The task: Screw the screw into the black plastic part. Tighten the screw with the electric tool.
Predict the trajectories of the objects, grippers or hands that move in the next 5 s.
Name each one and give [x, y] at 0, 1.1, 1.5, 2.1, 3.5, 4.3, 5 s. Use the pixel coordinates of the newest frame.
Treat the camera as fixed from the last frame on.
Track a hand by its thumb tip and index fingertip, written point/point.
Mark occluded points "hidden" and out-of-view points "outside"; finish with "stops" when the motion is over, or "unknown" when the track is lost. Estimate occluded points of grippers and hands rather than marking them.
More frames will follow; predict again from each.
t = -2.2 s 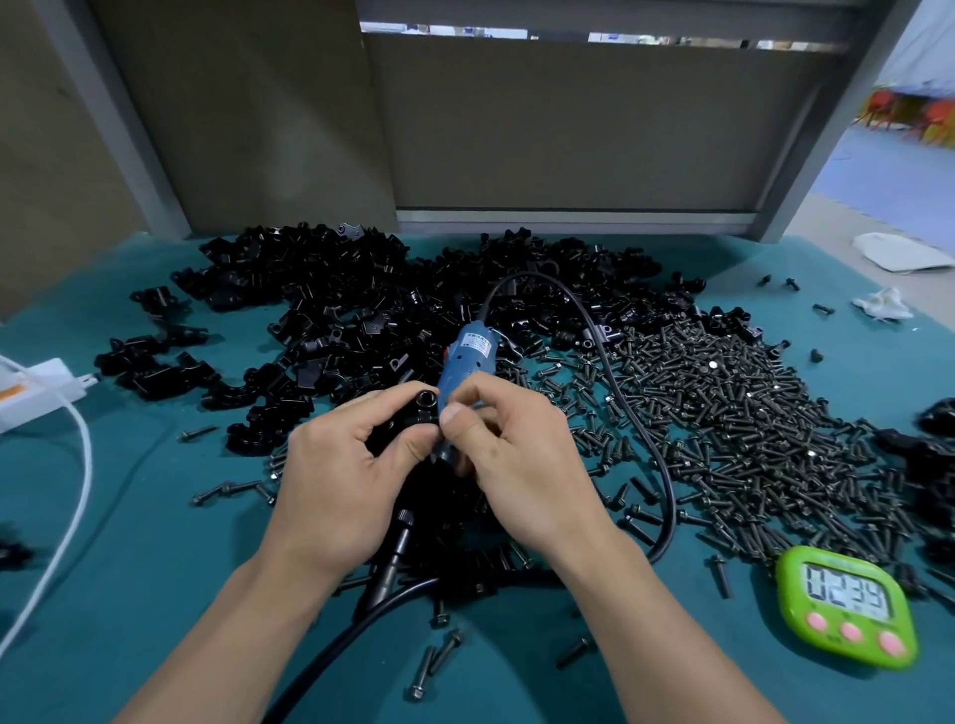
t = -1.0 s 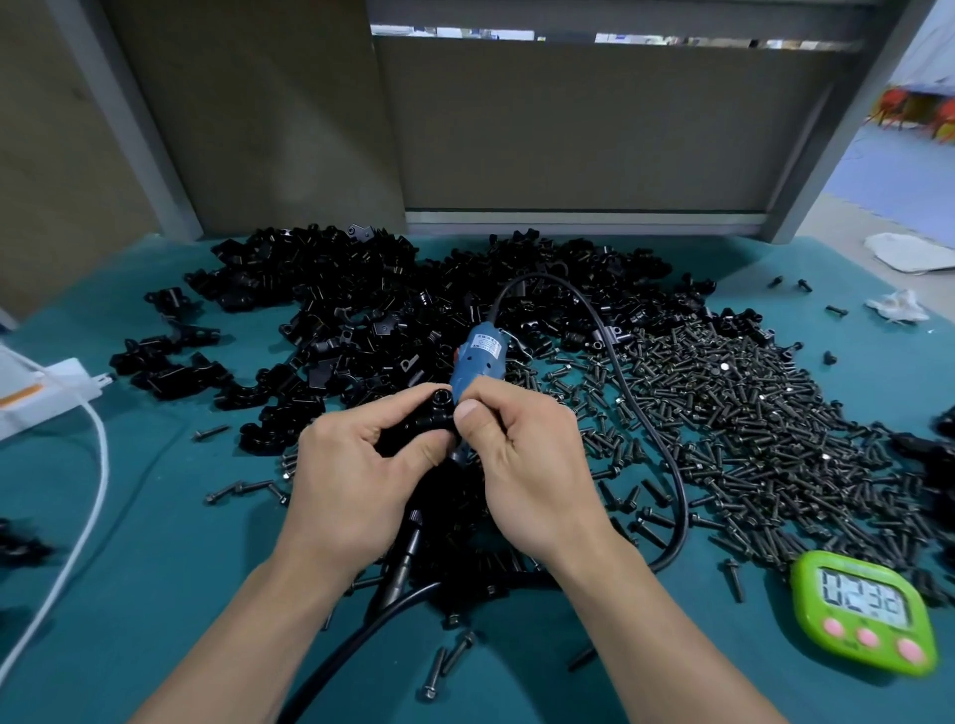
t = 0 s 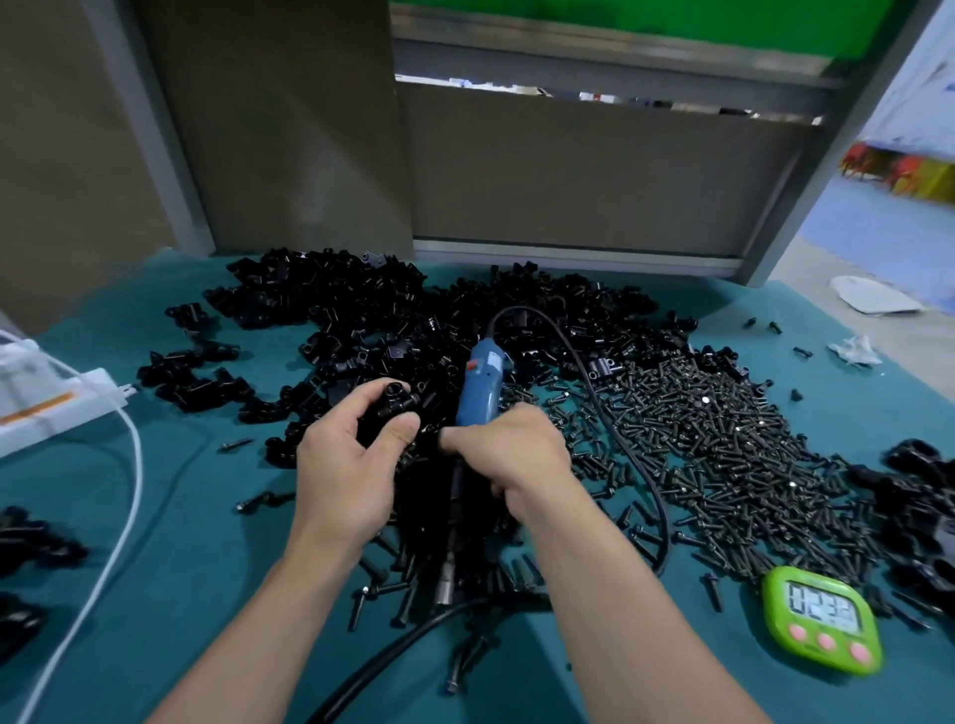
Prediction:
blue electric screwdriver: [472, 425] [586, 336] [606, 335] [592, 346] [584, 334] [578, 328] [573, 335]
black plastic ring clamp: [386, 411] [407, 439] [416, 443] [423, 445] [418, 449] stops
dark metal screw: [406, 400] [428, 436] [447, 441] [438, 439] [427, 442] [422, 445] [421, 449]
left hand: [407, 411]/[393, 376] [438, 444]/[445, 426] [449, 451]/[451, 440] [450, 459]/[456, 444] [442, 460]/[448, 436] [444, 464]/[443, 447] [445, 465]/[442, 453]
right hand: [434, 436]/[478, 436] [546, 316]/[562, 307] [570, 310]/[590, 299] [555, 318]/[578, 307] [534, 318]/[564, 306] [522, 317]/[552, 303] [520, 325]/[550, 311]

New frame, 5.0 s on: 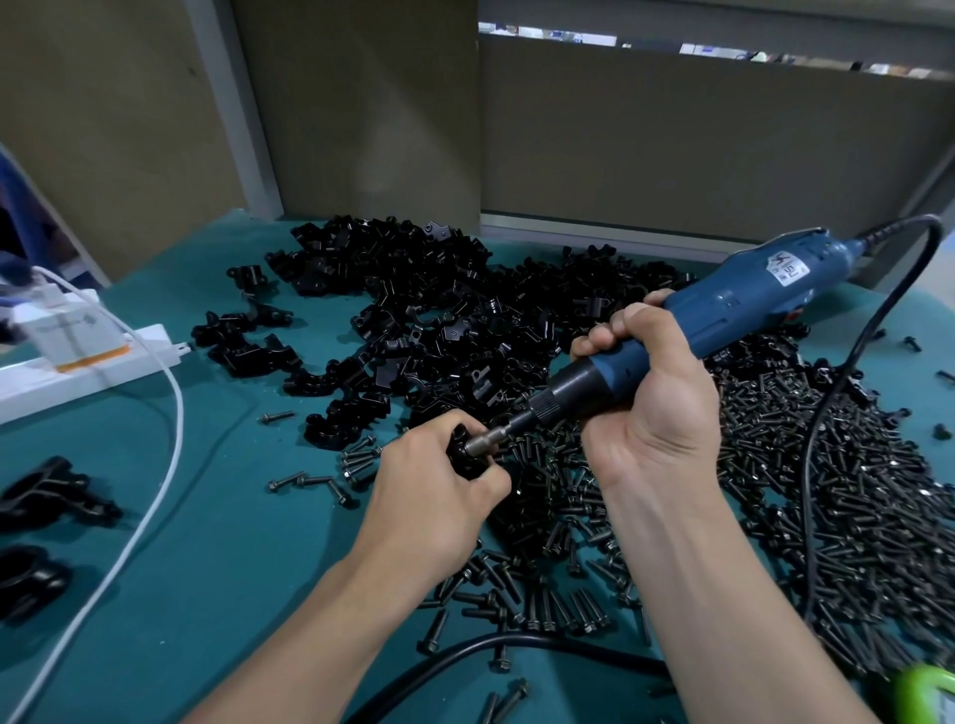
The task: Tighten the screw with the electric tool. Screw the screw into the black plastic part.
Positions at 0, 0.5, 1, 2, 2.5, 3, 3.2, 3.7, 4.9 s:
blue electric screwdriver: [671, 333] [674, 317] [685, 338] [703, 360] [623, 380] [593, 418] stops
black plastic ring clamp: [467, 454] [470, 455] [496, 460] [522, 463] [450, 418] [481, 431] [480, 437] [469, 398] [473, 416]
dark metal screw: [470, 448] [467, 449] [499, 453] [528, 445] hidden hidden hidden hidden hidden
left hand: [495, 469]/[494, 456] [499, 475]/[494, 462] [541, 489]/[522, 450] [542, 497]/[525, 436] [454, 390]/[497, 409] [479, 393]/[531, 433] [485, 388]/[518, 431] [477, 407]/[479, 380] [484, 394]/[489, 394]
right hand: [602, 315]/[643, 301] [597, 307]/[635, 282] [635, 315]/[664, 285] [695, 299]/[680, 311] [605, 365]/[619, 356] [533, 438]/[491, 366] [502, 442]/[481, 393] [471, 410]/[473, 375] [468, 420]/[470, 364]

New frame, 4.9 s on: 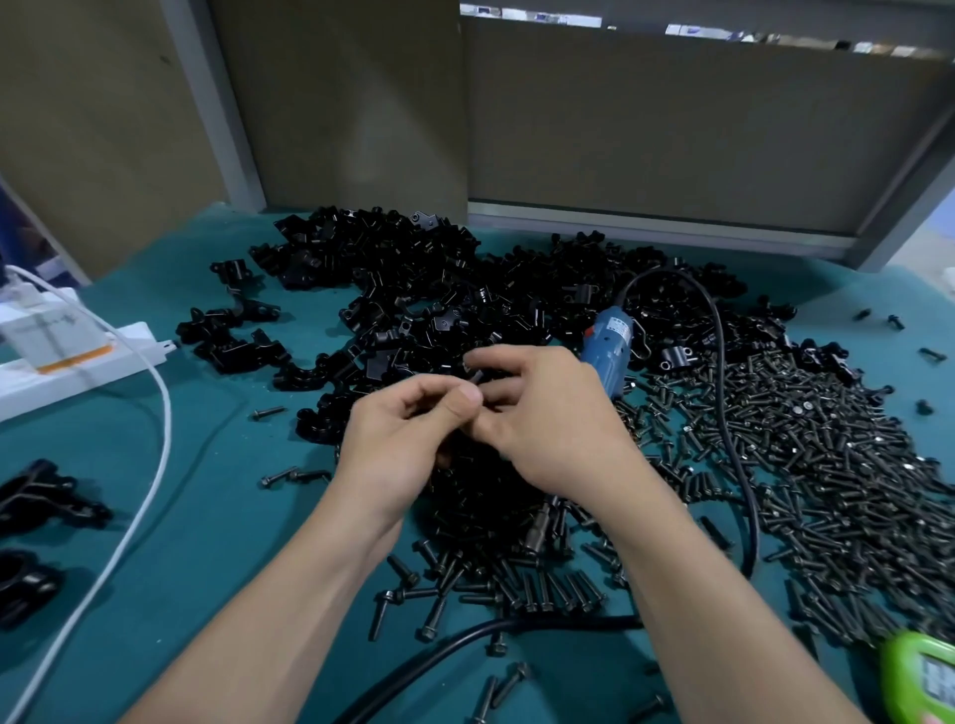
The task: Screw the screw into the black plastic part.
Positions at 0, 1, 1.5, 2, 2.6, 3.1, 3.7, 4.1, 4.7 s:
black plastic ring clamp: [466, 406] [428, 418] [411, 417] [418, 413] [428, 424] [432, 426] [437, 423] [436, 423] [429, 421]
left hand: [476, 383]/[481, 384] [428, 373]/[409, 428] [412, 368]/[368, 419] [427, 360]/[432, 405] [417, 356]/[432, 424] [423, 375]/[406, 441] [421, 381]/[410, 448] [415, 380]/[395, 449] [414, 377]/[399, 441]
right hand: [460, 410]/[461, 354] [476, 551]/[484, 513] [520, 433]/[501, 425] [505, 490]/[496, 480] [470, 415]/[484, 396] [444, 404]/[469, 410] [451, 404]/[478, 470] [454, 385]/[468, 452] [449, 389]/[451, 412]

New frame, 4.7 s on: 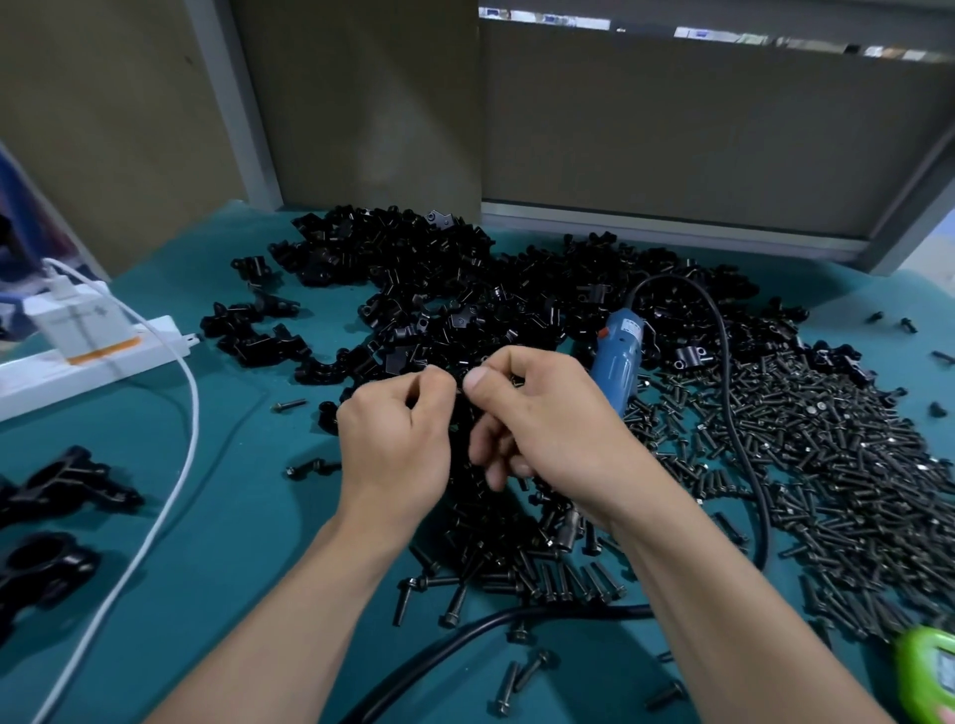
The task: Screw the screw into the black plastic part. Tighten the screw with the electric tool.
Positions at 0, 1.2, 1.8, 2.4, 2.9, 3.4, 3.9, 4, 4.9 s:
blue electric screwdriver: [609, 396] [660, 329] [666, 314] [670, 347] [652, 347] [655, 347] [646, 354] [646, 355] [710, 336]
black plastic ring clamp: [452, 413] [459, 415] [460, 410] [463, 420] [444, 409] [456, 412] [455, 414] [455, 414] [376, 387]
dark metal screw: [463, 394] [465, 403] [474, 400] [483, 397] [456, 389] [461, 393] [458, 396] [457, 395] hidden
left hand: [438, 370]/[422, 433] [438, 380]/[413, 438] [443, 380]/[423, 438] [443, 378]/[423, 436] [403, 370]/[417, 438] [414, 371]/[429, 444] [415, 376]/[431, 443] [414, 375]/[432, 443] [355, 366]/[358, 391]
right hand: [472, 382]/[474, 405] [628, 321]/[626, 298] [615, 288]/[637, 285] [660, 300]/[678, 307] [640, 304]/[657, 316] [645, 302]/[661, 315] [638, 310]/[657, 319] [636, 311]/[655, 320] [687, 299]/[676, 268]

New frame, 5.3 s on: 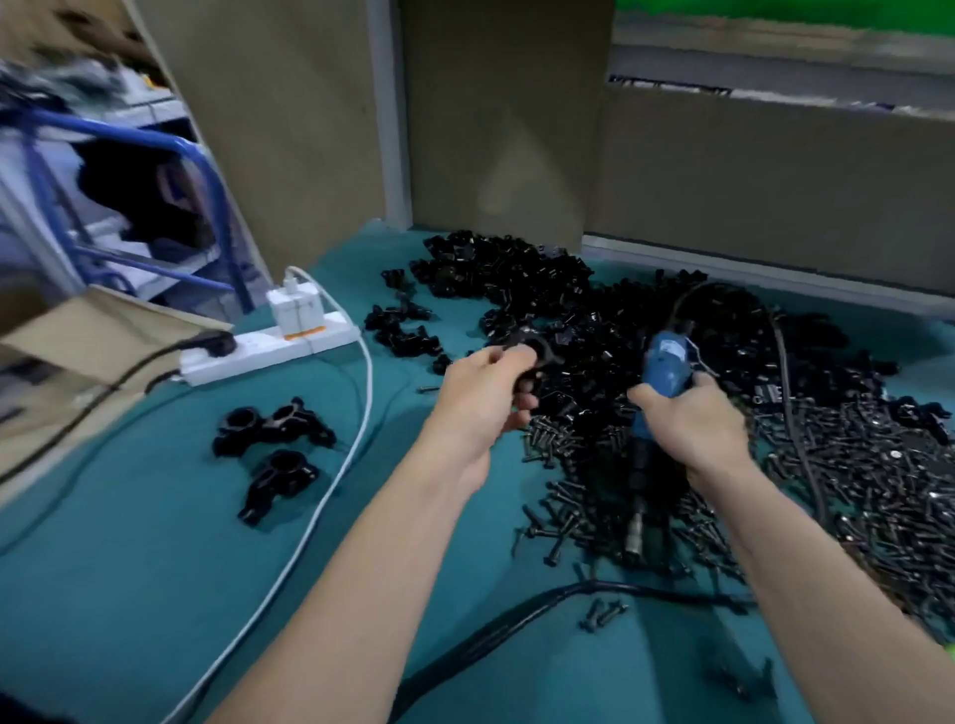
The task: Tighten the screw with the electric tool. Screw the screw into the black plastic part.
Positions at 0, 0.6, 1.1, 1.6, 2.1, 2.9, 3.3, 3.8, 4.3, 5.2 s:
blue electric screwdriver: [654, 411] [644, 428] stops
black plastic ring clamp: [527, 358] [267, 447] [218, 458] stops
black plastic clamp body: hidden hidden [442, 368] [487, 398] [556, 362] [556, 359] [573, 348] [568, 356] [570, 377] [575, 398]
left hand: [528, 357]/[536, 370] [230, 459]/[250, 426] [214, 472]/[230, 442] [477, 402]/[476, 363] [557, 380]/[545, 335] [546, 354]/[557, 328] [569, 375]/[569, 311] [586, 370]/[584, 351] [569, 377]/[598, 368] [571, 395]/[602, 393]
right hand: [628, 389]/[669, 395] [252, 443]/[235, 435] [462, 398]/[453, 357] [501, 384]/[488, 382] [569, 384]/[569, 368] [559, 379]/[555, 379] [584, 343]/[579, 377] [582, 349]/[560, 384] [616, 364]/[610, 367] [703, 389]/[709, 353]

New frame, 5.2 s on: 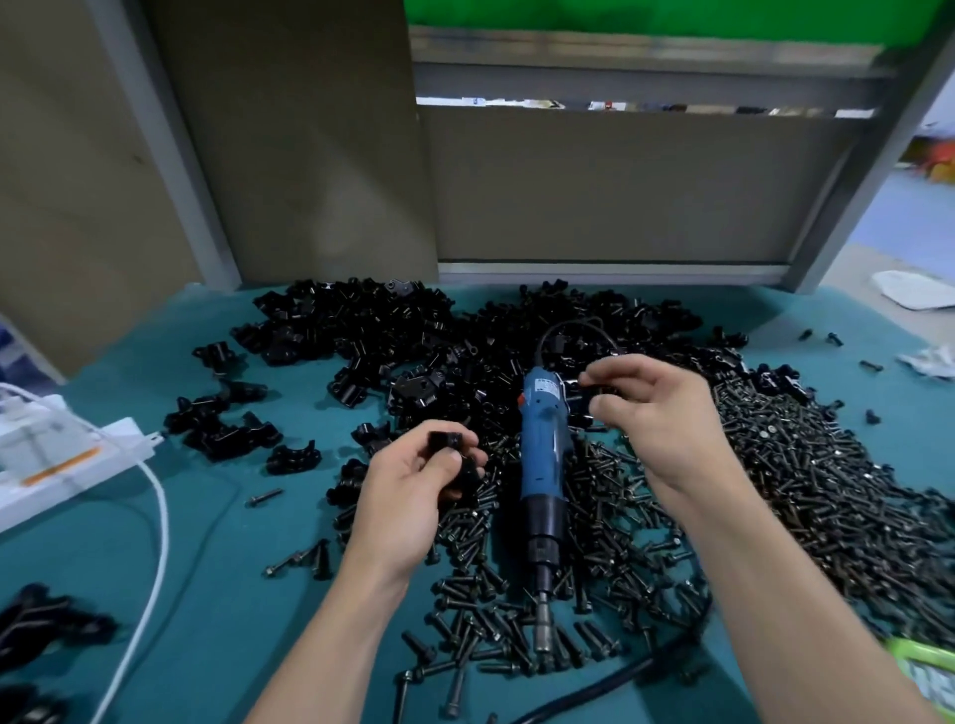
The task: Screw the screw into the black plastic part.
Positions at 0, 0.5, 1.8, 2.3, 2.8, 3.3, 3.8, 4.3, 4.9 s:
blue electric screwdriver: [543, 475] [543, 475] [543, 475] [543, 475] [543, 475] [588, 468] [612, 475] stops
black plastic clamp body: [454, 460] [444, 479] [456, 454] [461, 474] [455, 462] [418, 496] [416, 471] [435, 484] [436, 487]
small black plastic clamp half: [588, 394] [470, 450] [485, 449] [472, 464] [470, 456] [430, 495] [429, 469] [444, 479] [447, 480]
left hand: [451, 455]/[482, 448] [458, 489]/[471, 485] [480, 444]/[485, 414] [456, 427]/[492, 431] [487, 457]/[489, 426] [424, 485]/[432, 467] [429, 472]/[422, 443] [454, 484]/[460, 460] [457, 492]/[461, 465]
right hand: [591, 411]/[587, 371] [475, 466]/[462, 427] [470, 464]/[480, 442] [449, 489]/[456, 442] [459, 489]/[473, 451] [541, 528]/[512, 494] [505, 610]/[506, 594] [524, 588]/[526, 591] [510, 610]/[497, 605]

